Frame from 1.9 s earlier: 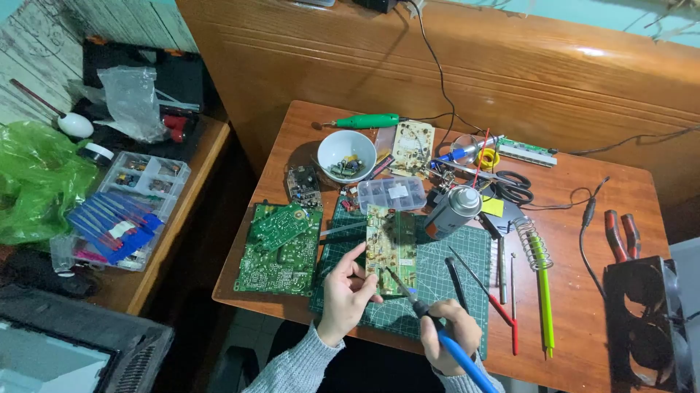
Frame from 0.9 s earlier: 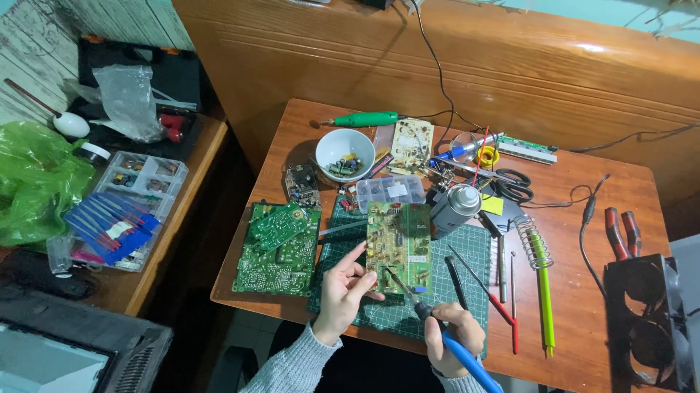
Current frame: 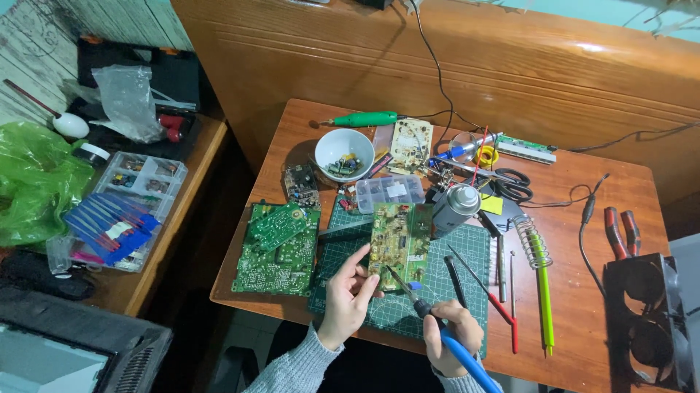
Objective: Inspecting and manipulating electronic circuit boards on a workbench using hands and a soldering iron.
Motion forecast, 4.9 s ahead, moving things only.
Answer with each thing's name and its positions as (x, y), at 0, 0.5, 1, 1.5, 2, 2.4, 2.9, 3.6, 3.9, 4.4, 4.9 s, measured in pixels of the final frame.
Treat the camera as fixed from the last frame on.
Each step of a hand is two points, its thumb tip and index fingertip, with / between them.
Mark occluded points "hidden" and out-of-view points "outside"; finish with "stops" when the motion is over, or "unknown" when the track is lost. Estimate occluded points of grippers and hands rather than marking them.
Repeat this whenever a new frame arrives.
yellow-green circuit board: (399, 248) (400, 249) (401, 249) (399, 248) (396, 246) (393, 245) (389, 247) (388, 257) (393, 270) (408, 285) (437, 295)
blue soldering iron: (442, 332) (446, 334) (446, 334) (445, 334) (444, 332) (441, 331) (463, 335) (469, 329) (466, 332) (482, 347) (524, 351)
left hand: (376, 278)/(369, 246) (374, 277)/(369, 249) (374, 277)/(369, 249) (374, 278)/(368, 248) (374, 277)/(366, 247) (374, 276)/(364, 245) (369, 278)/(358, 245) (367, 283)/(358, 250) (370, 293)/(363, 258) (381, 306)/(377, 269) (406, 312)/(405, 275)
right hand: (429, 313)/(436, 314) (433, 316)/(438, 317) (433, 315)/(437, 316) (432, 315)/(437, 316) (432, 313)/(436, 314) (426, 312)/(432, 313) (455, 315)/(458, 317) (459, 309)/(462, 308) (459, 309)/(457, 313) (475, 335)/(478, 329) (519, 347)/(523, 333)

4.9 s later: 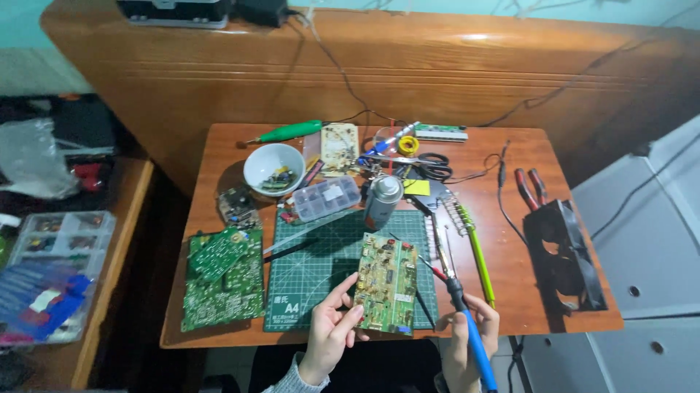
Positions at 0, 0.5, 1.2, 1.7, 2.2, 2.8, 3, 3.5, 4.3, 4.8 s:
yellow-green circuit board: (386, 284) (382, 282) (380, 282) (378, 281) (368, 285) (363, 286) (364, 289) (342, 290) (353, 286) (353, 288)
blue soldering iron: (465, 313) (475, 297) (483, 254) (476, 245) stops
left hand: (361, 307)/(354, 273) (357, 306)/(350, 271) (355, 305)/(347, 272) (353, 305)/(345, 270) (340, 311)/(331, 278) (339, 320)/(330, 284) (338, 325)/(327, 288) (311, 321)/(307, 289) (325, 311)/(317, 282) (325, 322)/(318, 293)
right hand: (460, 311)/(463, 298) (468, 286)/(475, 277) (477, 242)/(478, 243) (458, 247)/(460, 247) (419, 286)/(414, 285) (395, 289)/(398, 273) (398, 290)/(403, 274) (381, 287)/(384, 273) (387, 296)/(393, 278) (386, 294)/(392, 285)

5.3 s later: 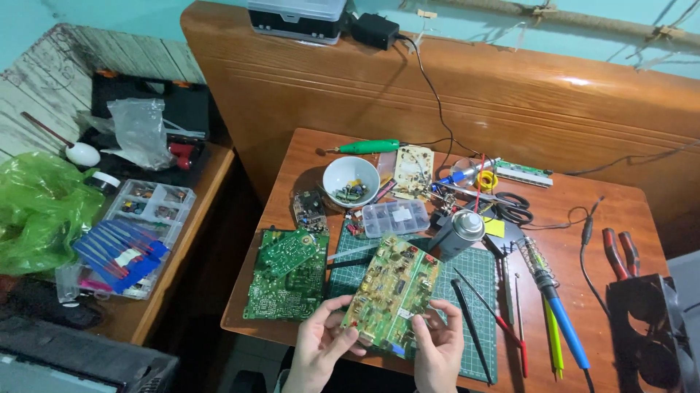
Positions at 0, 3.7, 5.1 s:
yellow-green circuit board: (392, 295) (303, 169) (303, 169)
small green and tan circuit board: (289, 251) (297, 251) (405, 309)
left hand: (357, 322)/(354, 295) (301, 263)/(288, 228) (392, 312)/(392, 298)
right hand: (417, 316)/(431, 304) (327, 344)/(321, 340) (417, 316)/(427, 289)

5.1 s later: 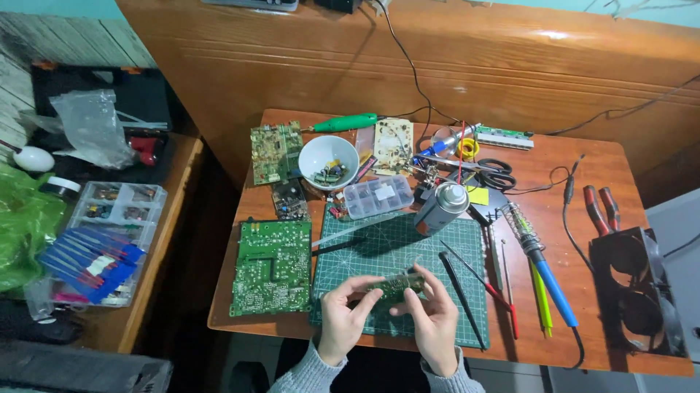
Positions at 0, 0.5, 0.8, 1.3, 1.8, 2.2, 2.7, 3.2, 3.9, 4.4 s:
small green and tan circuit board: (395, 287) (398, 288) (395, 286) (399, 286) (401, 283) (402, 280) (393, 289) (381, 284) (365, 272) (365, 272)
left hand: (381, 292)/(380, 278) (382, 296)/(382, 295) (383, 300)/(382, 302) (382, 302)/(372, 269) (367, 288)/(364, 264) (377, 291)/(364, 259) (379, 292)/(385, 279) (386, 289)/(386, 270) (375, 278)/(366, 258) (375, 277)/(367, 259)
right hand: (407, 292)/(414, 264) (412, 292)/(427, 271) (415, 296)/(424, 269) (416, 293)/(424, 270) (417, 295)/(429, 274) (417, 295)/(434, 273) (409, 289)/(411, 260) (420, 285)/(431, 250) (463, 265)/(470, 267) (462, 265)/(469, 267)

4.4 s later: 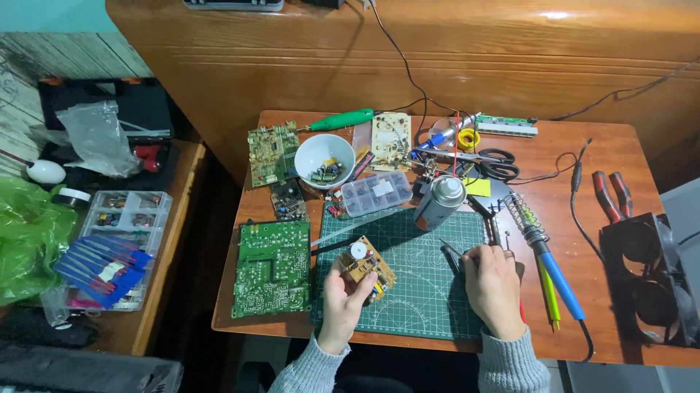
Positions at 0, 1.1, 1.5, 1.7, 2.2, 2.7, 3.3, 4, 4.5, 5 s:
small green and tan circuit board: (364, 270) (368, 273) (364, 269) (382, 284) (350, 286) (339, 281) (366, 282) (362, 282) (364, 284) (370, 279)
spray can with red straw: (440, 203) (440, 203) (440, 203) (440, 203) (440, 203) (440, 203) (440, 203) (425, 195) stops
black tweezers: (338, 245) (338, 245) (338, 245) (338, 245) (338, 245) (340, 250) (468, 283) (434, 234) (454, 281) (411, 276)
left hand: (375, 274)/(366, 256) (386, 285)/(368, 266) (384, 283)/(382, 285) (397, 295)/(384, 283) (367, 294)/(352, 284) (355, 288)/(340, 276) (383, 283)/(376, 278) (378, 284)/(375, 278) (377, 284)/(370, 274) (383, 278)/(380, 267)
right hand: (465, 259)/(473, 260) (398, 280)/(399, 283) (478, 284)/(481, 275) (478, 291)/(486, 275) (378, 267)/(369, 242) (365, 253)/(366, 244) (479, 275)/(482, 272) (433, 235)/(434, 208) (459, 282)/(439, 276) (418, 282)/(410, 269)

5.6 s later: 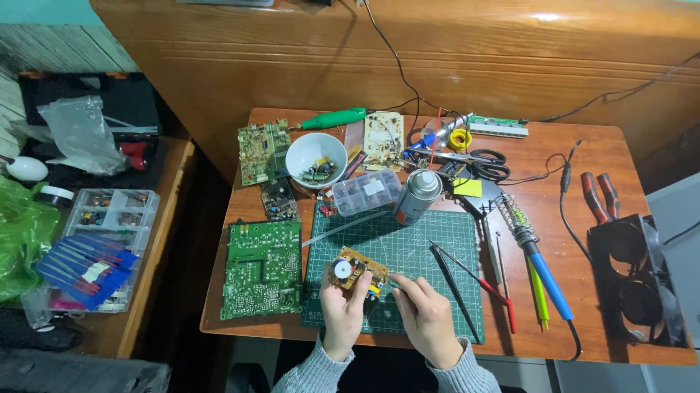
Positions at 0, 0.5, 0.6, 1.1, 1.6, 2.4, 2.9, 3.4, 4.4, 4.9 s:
left hand: (368, 273)/(357, 264) (362, 272)/(359, 265) (362, 272)/(357, 264) (359, 273)/(340, 254) (364, 276)/(344, 258) (363, 274)/(340, 250) (364, 276)/(346, 249) (361, 277)/(343, 251) (363, 276)/(344, 251) (371, 283)/(354, 257)
right hand: (397, 292)/(392, 275) (394, 294)/(389, 282) (394, 294)/(389, 283) (394, 296)/(387, 293) (393, 296)/(387, 294) (395, 296)/(389, 297) (395, 298)/(389, 298) (398, 300)/(392, 300) (398, 299)/(394, 297) (396, 294)/(391, 282)

